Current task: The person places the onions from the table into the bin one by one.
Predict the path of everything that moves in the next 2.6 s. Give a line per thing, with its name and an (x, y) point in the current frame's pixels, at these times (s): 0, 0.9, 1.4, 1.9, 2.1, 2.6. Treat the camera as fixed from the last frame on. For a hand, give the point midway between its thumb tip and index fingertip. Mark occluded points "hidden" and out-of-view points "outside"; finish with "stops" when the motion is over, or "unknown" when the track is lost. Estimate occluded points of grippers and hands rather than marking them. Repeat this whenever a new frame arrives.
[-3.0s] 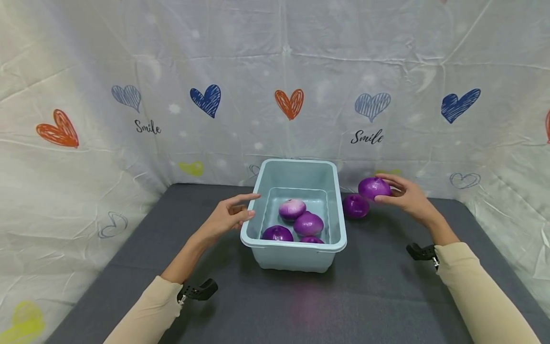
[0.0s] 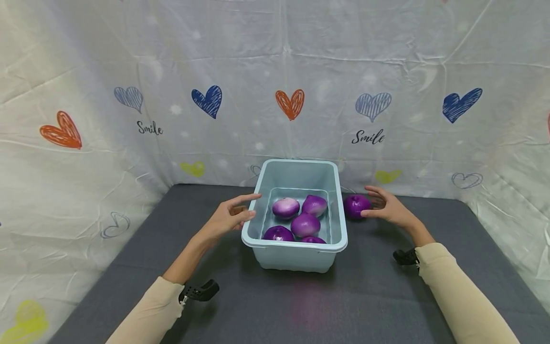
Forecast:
purple onion: (358, 207) (360, 208) (372, 208) (377, 204) (376, 201) (368, 188)
right hand: (345, 199) (340, 203) (353, 202) (359, 200) (358, 197) (352, 185)

